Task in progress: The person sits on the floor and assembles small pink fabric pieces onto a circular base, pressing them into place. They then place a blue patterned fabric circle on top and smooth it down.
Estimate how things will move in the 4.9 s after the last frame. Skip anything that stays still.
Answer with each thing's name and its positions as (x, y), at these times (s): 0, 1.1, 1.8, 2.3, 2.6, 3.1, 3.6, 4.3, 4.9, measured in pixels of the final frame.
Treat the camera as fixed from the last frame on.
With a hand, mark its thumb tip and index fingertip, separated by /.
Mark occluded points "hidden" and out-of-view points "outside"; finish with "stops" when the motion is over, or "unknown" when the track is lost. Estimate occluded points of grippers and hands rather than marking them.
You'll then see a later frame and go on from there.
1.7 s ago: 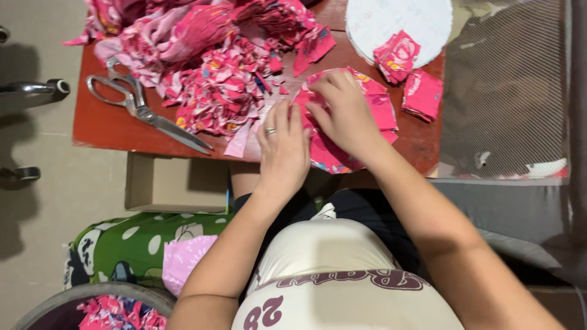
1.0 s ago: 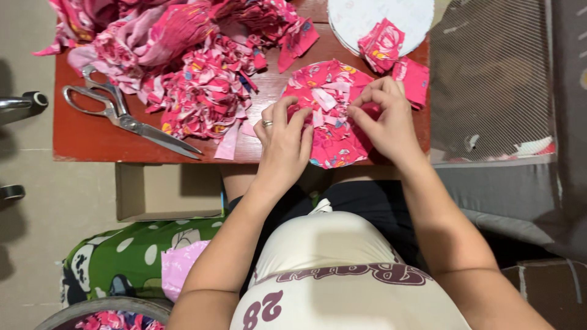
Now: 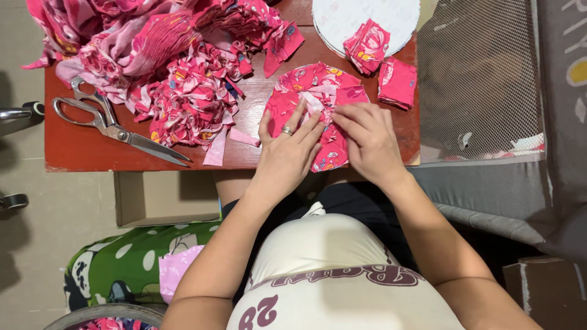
pink and white fabric strip: hidden hidden hidden hidden hidden hidden hidden (178, 88) (206, 74)
left hand: (320, 146)/(321, 125) (312, 142)/(317, 117) (340, 116)/(334, 77) (333, 128)/(325, 91) (315, 130)/(305, 94) (312, 133)/(303, 96) (239, 137)/(236, 130) (182, 114)/(167, 96) (200, 98)/(194, 90)
right hand: (344, 133)/(334, 120) (340, 143)/(328, 131) (368, 128)/(355, 116) (347, 135)/(340, 111) (326, 137)/(332, 101) (304, 148)/(315, 97) (238, 111)/(236, 103) (184, 73)/(185, 68) (225, 64)/(228, 58)

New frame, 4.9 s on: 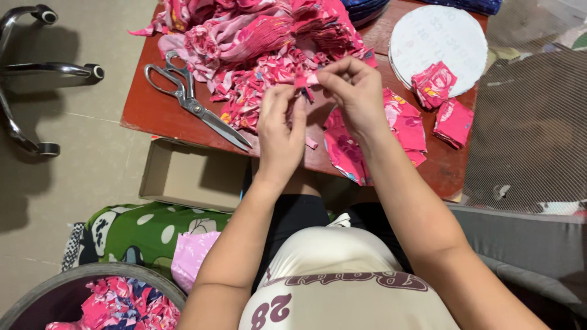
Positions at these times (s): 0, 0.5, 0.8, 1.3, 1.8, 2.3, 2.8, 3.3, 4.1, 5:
pink and white fabric strip: (307, 80) (317, 88) (345, 114) (370, 131) (375, 141) (379, 147) (381, 150) (386, 147) (398, 140) (393, 150)
left hand: (302, 99)/(298, 91) (312, 96)/(312, 96) (343, 119)/(342, 121) (364, 136)/(363, 138) (344, 137)/(344, 137) (367, 144)/(368, 144) (376, 150)/(372, 150) (356, 146)/(353, 149) (394, 143)/(390, 140) (376, 152)/(385, 134)
right hand: (322, 76)/(325, 72) (327, 89)/(328, 81) (353, 120)/(353, 116) (377, 134)/(376, 131) (413, 127)/(413, 127) (396, 146)/(396, 138) (389, 153)/(387, 148) (421, 142)/(417, 143) (403, 141)/(400, 138) (412, 157)/(403, 147)

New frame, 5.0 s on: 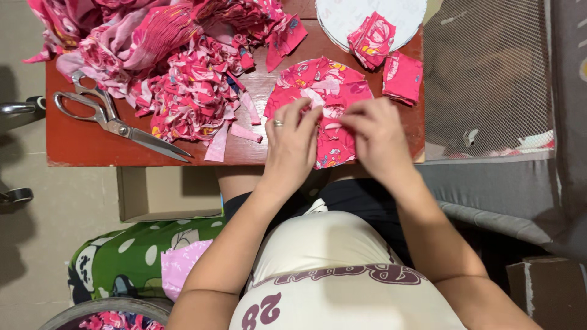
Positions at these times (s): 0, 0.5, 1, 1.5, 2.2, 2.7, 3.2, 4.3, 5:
narrow pink patterned fabric scrap: hidden hidden hidden hidden (219, 103) (201, 96) (197, 100) (315, 89) (314, 92)
left hand: (315, 130)/(318, 108) (324, 141)/(320, 111) (319, 142)/(307, 109) (302, 142)/(289, 111) (235, 128)/(226, 119) (193, 110)/(184, 109) (194, 111)/(190, 107) (312, 99)/(310, 73) (308, 100)/(301, 97)
right hand: (356, 127)/(342, 118) (317, 156)/(328, 107) (311, 160)/(323, 105) (302, 135)/(307, 94) (225, 96)/(221, 91) (228, 97)/(220, 91) (205, 90)/(200, 83) (323, 89)/(321, 88) (324, 92)/(326, 84)

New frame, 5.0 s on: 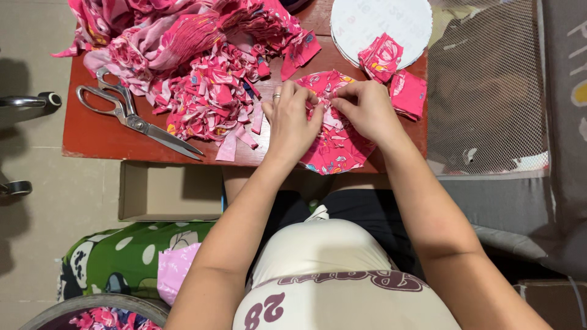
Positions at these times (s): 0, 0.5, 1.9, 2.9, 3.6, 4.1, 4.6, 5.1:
small stack of pink fabric squares: (301, 53) (301, 53) (301, 53) (301, 53) (310, 52) (311, 52) (274, 108) (271, 122)
left hand: (320, 108)/(313, 105) (316, 110)/(309, 107) (316, 132)/(309, 96) (348, 130)/(342, 90) (305, 73)/(288, 60) (304, 62)/(295, 59) (273, 102)/(274, 100) (272, 119)/(275, 114)
right hand: (335, 102)/(338, 94) (338, 104)/(333, 98) (314, 146)/(320, 100) (344, 142)/(346, 106) (314, 56)/(322, 40) (316, 55)/(322, 46) (286, 93)/(292, 86) (280, 116)/(278, 108)

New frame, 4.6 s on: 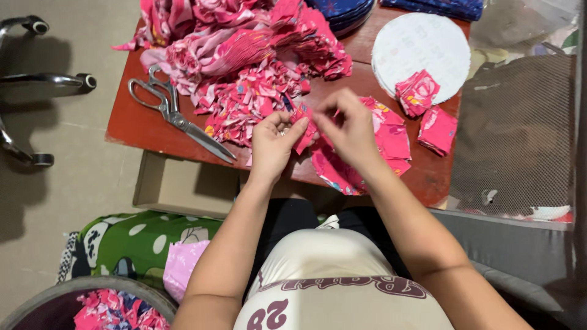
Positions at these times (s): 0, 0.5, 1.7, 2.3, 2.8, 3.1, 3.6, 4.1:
small stack of pink fabric squares: (304, 126) (300, 139) (298, 140) (300, 137) (297, 134) (283, 121) (280, 133) (280, 133)
pink fabric square with blue motif: hidden hidden hidden hidden (301, 121) (309, 120) (343, 155) (347, 137)
left hand: (303, 121)/(303, 119) (300, 136)/(302, 132) (297, 137)/(299, 134) (296, 134)/(298, 134) (294, 135)/(288, 131) (292, 133)/(286, 130) (330, 152)/(338, 150) (336, 143)/(328, 143)
right hand: (317, 115)/(323, 110) (309, 134)/(309, 128) (308, 134)/(307, 130) (312, 129)/(308, 126) (313, 127)/(309, 127) (320, 121)/(318, 118) (344, 156)/(345, 139) (355, 132)/(355, 129)

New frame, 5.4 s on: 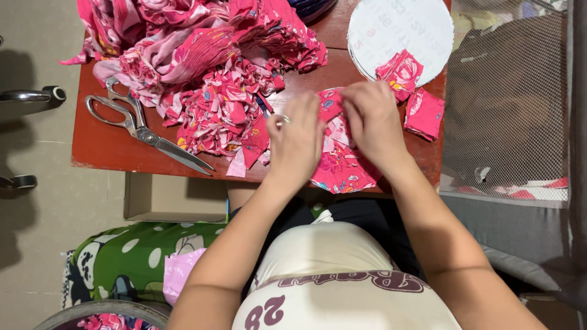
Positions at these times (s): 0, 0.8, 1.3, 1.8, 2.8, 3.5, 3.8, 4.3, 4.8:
pink fabric square with yellow motif: hidden hidden hidden hidden (234, 122) (350, 148) (354, 139) (358, 122) (366, 122)
left hand: (324, 125)/(315, 95) (324, 152)/(315, 114) (247, 161)/(239, 138) (268, 142)/(257, 122) (223, 132)/(223, 125) (342, 143)/(342, 138) (345, 131)/(335, 133) (347, 117)/(335, 122) (346, 147)/(357, 114)
right hand: (344, 107)/(343, 91) (320, 138)/(326, 101) (255, 136)/(263, 130) (274, 130)/(274, 125) (262, 120)/(250, 98) (350, 152)/(352, 131) (362, 137)/(368, 122) (368, 119)/(384, 100) (361, 151)/(377, 120)

